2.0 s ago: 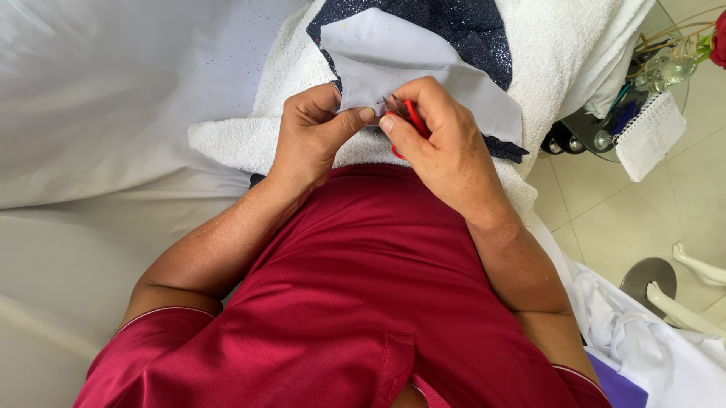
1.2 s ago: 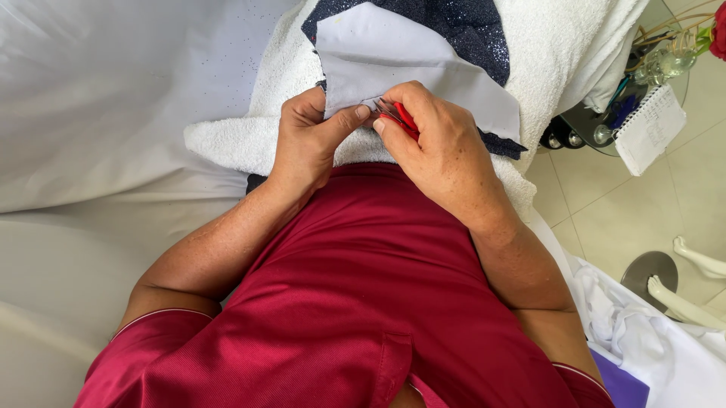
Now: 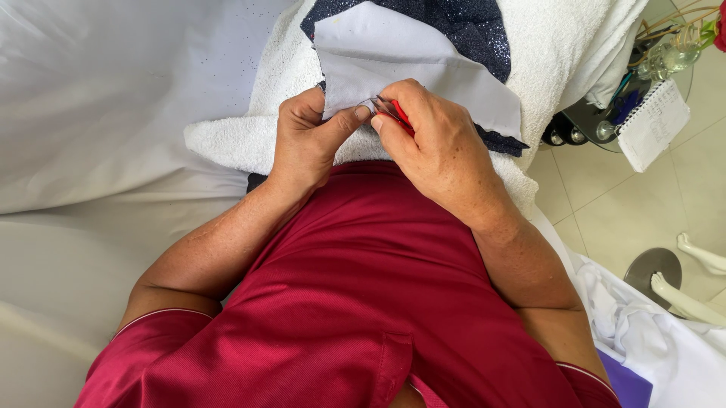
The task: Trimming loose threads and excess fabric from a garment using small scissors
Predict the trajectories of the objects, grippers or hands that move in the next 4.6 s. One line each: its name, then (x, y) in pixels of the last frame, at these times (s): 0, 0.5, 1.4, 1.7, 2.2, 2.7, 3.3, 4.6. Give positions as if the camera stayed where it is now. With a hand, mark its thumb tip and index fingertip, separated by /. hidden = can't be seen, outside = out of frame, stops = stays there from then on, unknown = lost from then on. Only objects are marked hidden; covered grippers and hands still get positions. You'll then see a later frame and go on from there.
left hand: (367, 111)/(346, 127) (366, 110)/(347, 126) (367, 111)/(350, 127) (366, 111)/(350, 125) (366, 111)/(353, 124) (366, 111)/(345, 131) (366, 111)/(345, 131) (365, 110)/(361, 119)

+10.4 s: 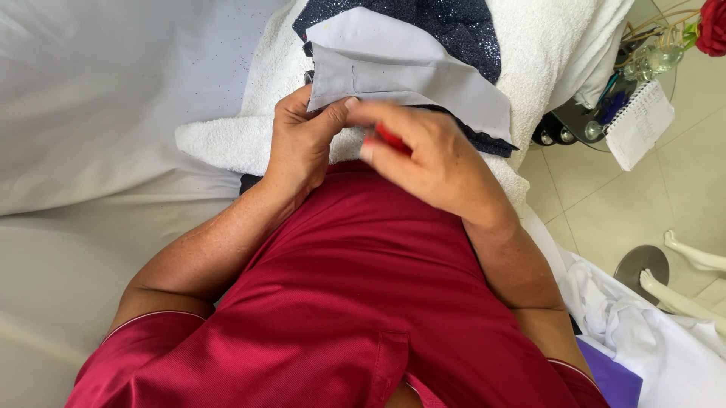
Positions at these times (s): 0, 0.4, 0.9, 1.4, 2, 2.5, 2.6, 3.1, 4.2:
small red thread scissors: (389, 136) (395, 117) (395, 117) (393, 116) stops
left hand: (353, 102)/(357, 93) (358, 103)/(359, 97) (358, 108)/(358, 102) (362, 109)/(358, 109) (358, 109)/(354, 109) (358, 108)/(353, 107) (358, 109)/(353, 109) (358, 109)/(354, 108) (358, 110)/(352, 114)
right hand: (364, 149)/(347, 111) (373, 125)/(380, 107) (377, 120)/(387, 113) (377, 121)/(387, 113) (376, 120)/(383, 110) stops

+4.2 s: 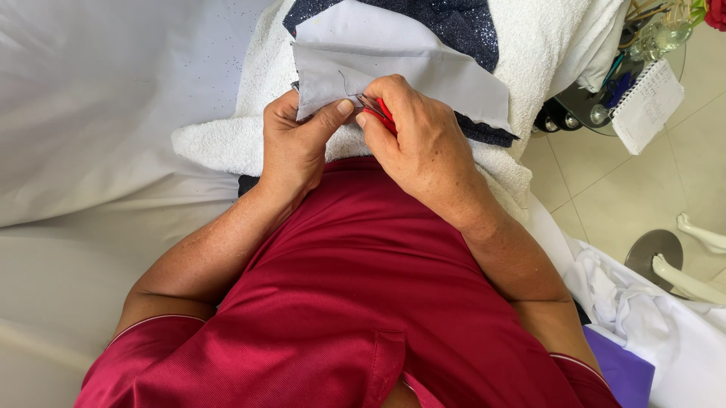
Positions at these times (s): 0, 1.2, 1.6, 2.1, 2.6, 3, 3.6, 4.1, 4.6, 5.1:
small red thread scissors: (382, 113) (394, 115) (397, 146) (402, 113) (407, 126) (393, 114) (395, 111) (396, 109) (408, 104) (411, 104)
left hand: (351, 106)/(346, 110) (356, 110)/(345, 124) (360, 111)/(357, 116) (350, 103)/(352, 96) (351, 106)/(351, 99) (352, 108)/(349, 98) (354, 112)/(356, 104) (353, 108)/(359, 104) (344, 100)/(349, 113) (329, 89)/(311, 72)
right hand: (368, 115)/(374, 102) (366, 117)/(375, 106) (369, 118)/(376, 104) (376, 112)/(381, 98) (378, 134)/(380, 123) (372, 119)/(382, 110) (375, 116)/(383, 109) (375, 104)/(379, 102) (380, 98)/(384, 100) (381, 97)/(389, 102)

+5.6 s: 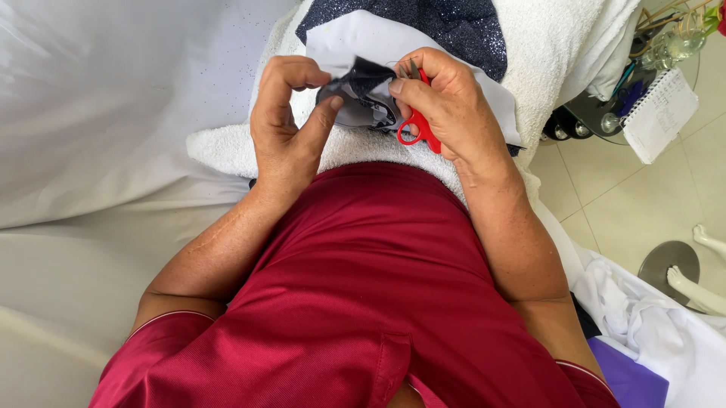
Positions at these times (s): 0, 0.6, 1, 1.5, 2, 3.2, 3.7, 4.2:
small red thread scissors: (420, 116) (423, 113) (422, 112) (426, 101) (423, 103) (502, 113) (539, 102) (574, 89)
glittery navy garment with pale grey lining: (399, 49) (395, 51) (395, 52) (398, 45) (399, 46) (413, 63) (416, 65) (399, 61)
left hand: (334, 95)/(325, 83) (346, 104)/(350, 104) (358, 117)/(363, 117) (352, 107)/(316, 25) (340, 90)/(312, 16) (328, 20)/(304, 16) outside outside
right hand: (393, 85)/(399, 86) (400, 81)/(408, 83) (402, 83)/(400, 80) (398, 64)/(409, 70) (394, 68)/(399, 69) (470, 116)/(480, 82) (524, 107)/(517, 87) (543, 96)/(544, 72)

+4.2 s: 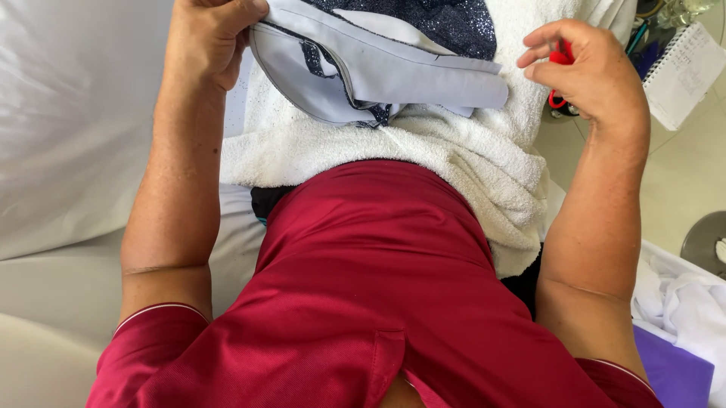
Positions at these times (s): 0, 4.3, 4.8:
glittery navy garment with pale grey lining: (374, 59) (388, 16) (401, 2)
left hand: (265, 8)/(242, 2) (328, 59)/(307, 53) unknown

